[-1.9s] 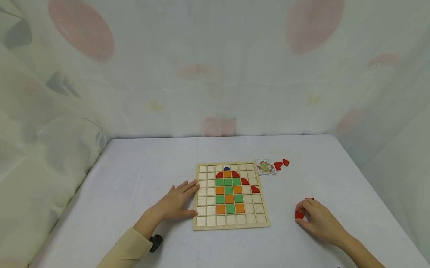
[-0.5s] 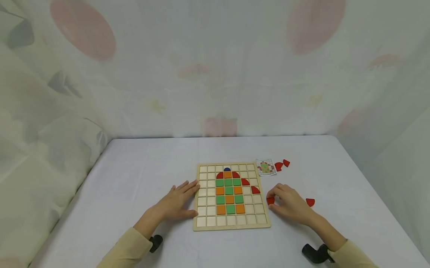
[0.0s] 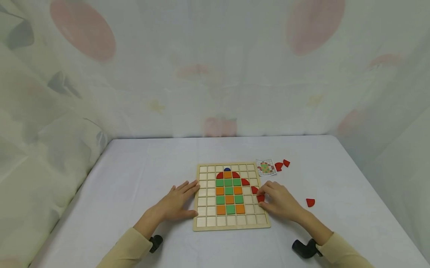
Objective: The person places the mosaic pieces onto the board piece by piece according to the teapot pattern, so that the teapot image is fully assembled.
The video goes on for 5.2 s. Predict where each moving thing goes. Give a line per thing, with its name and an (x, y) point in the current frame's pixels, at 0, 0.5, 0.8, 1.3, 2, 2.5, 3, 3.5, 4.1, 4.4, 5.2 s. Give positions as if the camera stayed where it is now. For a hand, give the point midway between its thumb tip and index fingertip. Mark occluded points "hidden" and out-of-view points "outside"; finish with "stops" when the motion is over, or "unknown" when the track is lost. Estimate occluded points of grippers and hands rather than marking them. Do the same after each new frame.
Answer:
red quarter-circle mosaic piece: (310, 203) (310, 203) (310, 203) (310, 203) (310, 203) (310, 203) (310, 201) (311, 201) (309, 201) (301, 199) (277, 200)
right hand: (254, 202) (251, 201) (251, 201) (253, 199) (277, 198) (295, 199) (305, 205) (306, 205) (304, 205) (296, 203) (270, 203)

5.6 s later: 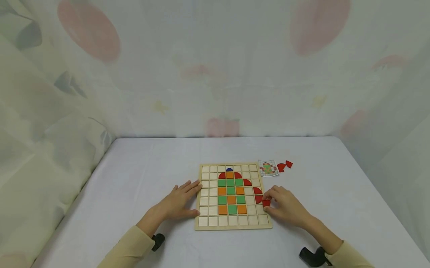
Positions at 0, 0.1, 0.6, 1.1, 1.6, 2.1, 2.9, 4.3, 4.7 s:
red quarter-circle mosaic piece: (266, 203) (263, 203) (254, 207) stops
right hand: (260, 206) (257, 207) (248, 210) (245, 212) (245, 211) (246, 209) (277, 176) (276, 171) (277, 172)

